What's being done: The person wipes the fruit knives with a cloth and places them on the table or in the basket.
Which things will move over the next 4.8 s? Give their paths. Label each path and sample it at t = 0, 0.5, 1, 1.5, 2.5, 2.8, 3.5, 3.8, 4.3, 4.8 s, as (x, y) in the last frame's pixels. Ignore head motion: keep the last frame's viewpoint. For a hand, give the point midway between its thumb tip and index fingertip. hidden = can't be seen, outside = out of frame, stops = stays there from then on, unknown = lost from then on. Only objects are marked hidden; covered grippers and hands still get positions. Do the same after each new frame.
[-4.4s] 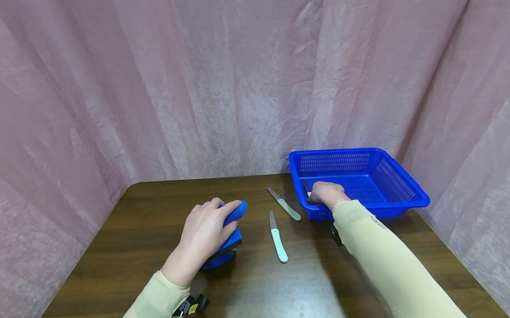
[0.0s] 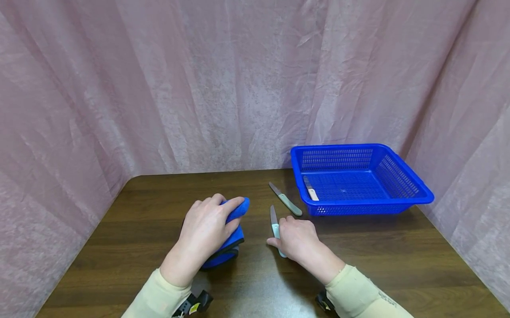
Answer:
mint-handled fruit knife: (276, 230) (275, 229) (276, 229) (273, 218) (265, 210) stops
right hand: (273, 236) (276, 235) (281, 233) (278, 222) (267, 215) (266, 217) stops

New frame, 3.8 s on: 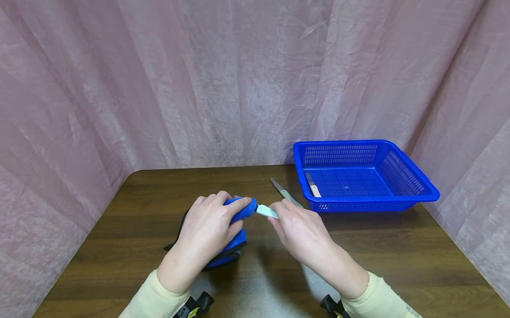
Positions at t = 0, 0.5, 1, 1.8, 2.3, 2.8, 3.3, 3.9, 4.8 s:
blue cloth: (233, 231) (228, 229) (223, 226) (218, 223) (215, 222) (231, 230) (235, 234) (233, 234) (225, 228)
left hand: (244, 208) (238, 205) (233, 202) (227, 200) (224, 197) (242, 207) (246, 210) (243, 209) (234, 204)

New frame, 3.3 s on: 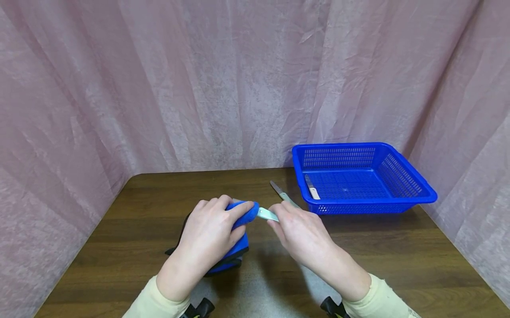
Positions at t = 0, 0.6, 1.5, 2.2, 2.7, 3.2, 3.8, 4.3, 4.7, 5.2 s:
blue cloth: (235, 236) (233, 235) (225, 230) (221, 227) (218, 225) stops
left hand: (245, 212) (243, 211) (234, 206) (230, 204) (227, 201) (224, 198) stops
right hand: (268, 219) (268, 218) (267, 218) (268, 218) (268, 219) (271, 217) (274, 218) (274, 215) stops

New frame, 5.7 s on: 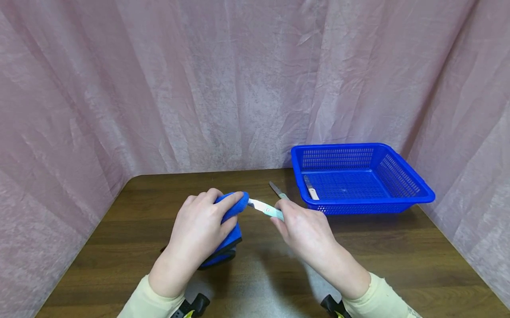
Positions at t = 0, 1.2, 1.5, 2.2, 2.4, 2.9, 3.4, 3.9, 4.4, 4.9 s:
blue cloth: (227, 229) (236, 236) (233, 234) (225, 230) (224, 228) (220, 226) (221, 225) (237, 236) (238, 237) (234, 235)
left hand: (236, 203) (246, 212) (242, 210) (234, 204) (232, 204) (227, 201) (228, 200) (248, 212) (249, 213) (243, 210)

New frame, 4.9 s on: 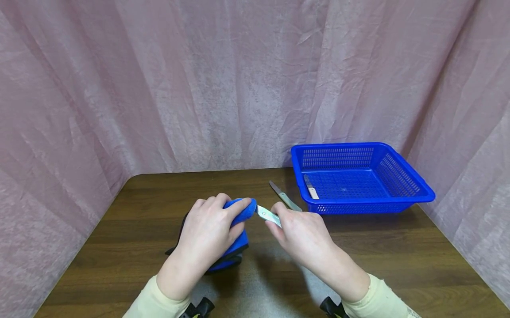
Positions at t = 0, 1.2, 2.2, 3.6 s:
blue cloth: (233, 234) (221, 227) (218, 225) (227, 228)
mint-handled fruit knife: (267, 215) (267, 214) (271, 209) (307, 187)
left hand: (243, 209) (228, 201) (224, 198) (238, 205)
right hand: (269, 218) (269, 218) (273, 215) (308, 194)

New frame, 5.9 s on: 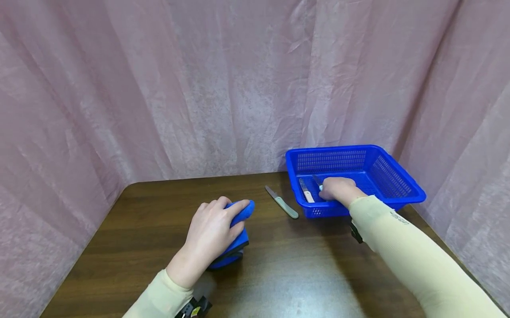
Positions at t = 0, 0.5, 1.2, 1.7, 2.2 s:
blue cloth: (234, 232) (231, 230) (227, 226) (226, 229) (218, 232)
left hand: (243, 211) (240, 207) (233, 203) (232, 205) (226, 208)
right hand: (323, 196) (322, 199) (320, 200) (321, 197) (313, 173)

